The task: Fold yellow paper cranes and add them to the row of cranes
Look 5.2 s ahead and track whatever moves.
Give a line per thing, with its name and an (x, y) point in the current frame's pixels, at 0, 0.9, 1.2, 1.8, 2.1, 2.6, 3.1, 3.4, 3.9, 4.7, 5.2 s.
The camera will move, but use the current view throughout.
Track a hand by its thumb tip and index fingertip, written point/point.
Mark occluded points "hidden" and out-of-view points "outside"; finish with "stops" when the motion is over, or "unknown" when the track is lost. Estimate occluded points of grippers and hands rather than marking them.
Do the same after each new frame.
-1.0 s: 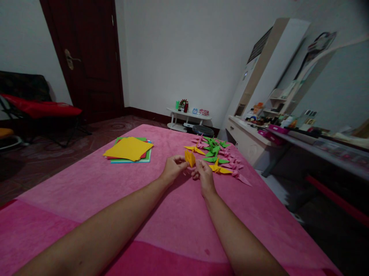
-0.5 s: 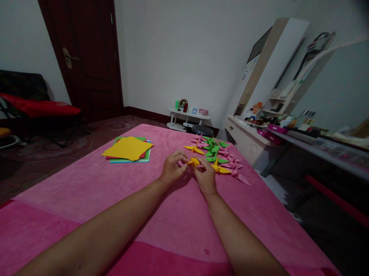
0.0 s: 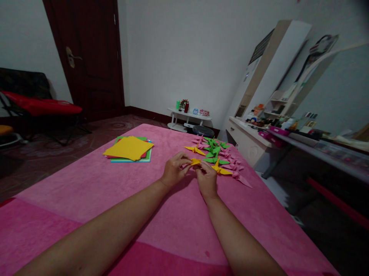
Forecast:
yellow paper crane: (196, 163) (194, 161) (190, 160) (184, 163) (188, 162) (193, 167) (189, 173) (186, 175) (194, 168) (193, 159) (194, 161)
left hand: (192, 165)/(194, 164) (193, 166)/(191, 165) (191, 165)/(189, 161) (187, 168)/(186, 163) (190, 167)/(190, 164) (193, 166)/(192, 169) (193, 165)/(190, 167) (192, 166)/(190, 170) (194, 168)/(193, 173) (193, 163)/(194, 166) (192, 164)/(193, 168)
right hand: (196, 166)/(193, 165) (197, 165)/(195, 165) (194, 167)/(192, 166) (190, 171)/(190, 170) (194, 169)/(193, 163) (195, 167)/(195, 170) (192, 169)/(191, 173) (191, 168)/(193, 178) (199, 164)/(200, 174) (195, 164)/(194, 165) (199, 163)/(197, 166)

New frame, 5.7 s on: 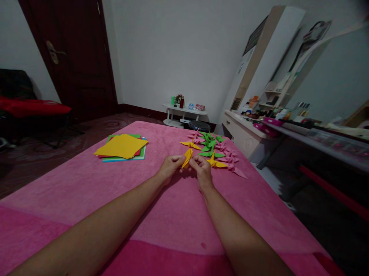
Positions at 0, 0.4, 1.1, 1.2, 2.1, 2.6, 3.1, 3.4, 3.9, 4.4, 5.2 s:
yellow paper crane: (187, 159) (188, 160) (186, 163) (185, 163) (182, 163) (182, 163) (182, 166) (179, 170) (183, 165) (186, 159) (178, 166)
left hand: (187, 157)/(190, 164) (187, 157)/(190, 164) (191, 164)/(190, 164) (191, 164)/(189, 165) (188, 162)/(183, 164) (190, 164)/(185, 165) (187, 163)/(182, 165) (184, 159)/(180, 165) (183, 155)/(182, 164) (188, 161)/(184, 164) (178, 150)/(177, 163)
right hand: (190, 160)/(191, 163) (192, 160)/(193, 163) (190, 162)/(192, 162) (189, 162)/(190, 162) (190, 164)/(183, 163) (186, 167)/(185, 165) (185, 170)/(186, 170) (181, 171)/(182, 172) (184, 168)/(186, 170) (185, 164)/(186, 165) (178, 169)/(178, 171)

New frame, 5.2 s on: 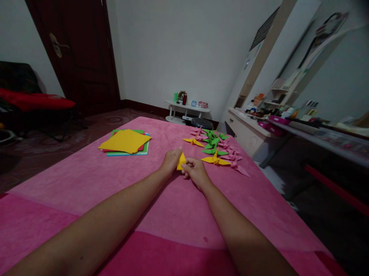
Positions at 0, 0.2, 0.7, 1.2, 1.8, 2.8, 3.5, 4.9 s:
yellow paper crane: (182, 162) (188, 156) (191, 156) (191, 156) (190, 155) (185, 156) (183, 157) (191, 154)
left hand: (182, 147)/(181, 159) (178, 144)/(183, 154) (188, 156)/(187, 154) (192, 157)/(190, 158) (192, 158)/(195, 154) (187, 156)/(184, 152) stops
right hand: (182, 165)/(181, 167) (188, 160)/(189, 163) (191, 157)/(187, 161) (192, 159)/(188, 165) (193, 158)/(193, 163) (185, 160)/(187, 155) (185, 160)/(187, 155) (195, 156)/(196, 155)

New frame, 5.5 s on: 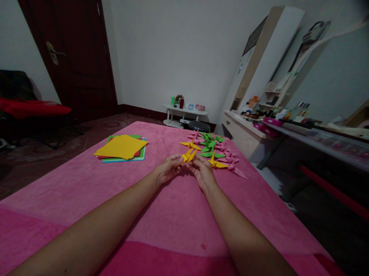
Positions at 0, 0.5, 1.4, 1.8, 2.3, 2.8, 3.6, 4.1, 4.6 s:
yellow paper crane: (189, 157) (185, 162) (185, 167) (184, 167) (183, 167) (185, 162) (186, 158) stops
left hand: (185, 159)/(186, 157) (183, 159)/(184, 161) (178, 166)/(173, 169) (179, 166)/(175, 170) (177, 165)/(173, 167) (182, 159)/(176, 166) (183, 158)/(185, 159) (184, 157)/(188, 157) (184, 159)/(190, 155)
right hand: (192, 160)/(192, 156) (190, 160)/(192, 156) (191, 166)/(194, 163) (188, 165)/(190, 163) (190, 166)/(192, 165) (192, 161)/(194, 161) (192, 159)/(196, 158) stops

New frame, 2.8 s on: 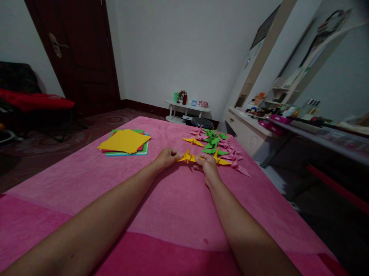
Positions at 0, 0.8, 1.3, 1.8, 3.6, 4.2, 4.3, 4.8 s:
yellow paper crane: (188, 158) (189, 154) (190, 153) (190, 154) (195, 151) (189, 157) (189, 158) (184, 155)
left hand: (185, 155)/(179, 161) (186, 154)/(189, 154) (187, 153)/(191, 152) (188, 155)/(194, 151) (184, 151)/(183, 152) (189, 151)/(191, 155) (191, 153)/(193, 157) (188, 150)/(187, 153)
right hand: (195, 157)/(197, 158) (195, 155)/(199, 154) (194, 153)/(198, 154) (196, 152)/(198, 152) (202, 153)/(204, 153) (198, 154)/(200, 153) (197, 154)/(198, 154) (199, 149)/(198, 150)

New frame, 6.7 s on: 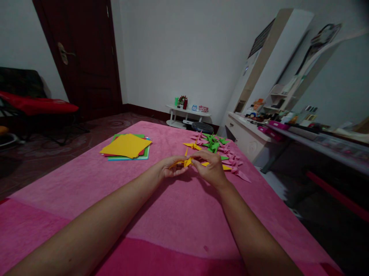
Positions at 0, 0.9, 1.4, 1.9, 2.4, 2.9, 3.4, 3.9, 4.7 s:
yellow paper crane: (187, 163) (186, 162) (187, 162) (191, 162) (190, 165) (188, 168) (189, 168) (188, 150) (193, 150)
left hand: (188, 158)/(189, 160) (188, 159)/(189, 159) (190, 157)/(191, 158) (187, 160)/(189, 164) (185, 162)/(180, 168) (178, 165)/(175, 164) (180, 169)/(179, 167) (180, 147)/(178, 151) (185, 147)/(181, 149)
right hand: (194, 160)/(189, 158) (192, 158)/(192, 153) (193, 160)/(192, 162) (198, 162)/(199, 161) (199, 162)/(202, 162) (198, 168)/(198, 169) (197, 169)/(199, 168) (198, 151)/(196, 150) (204, 152)/(202, 151)

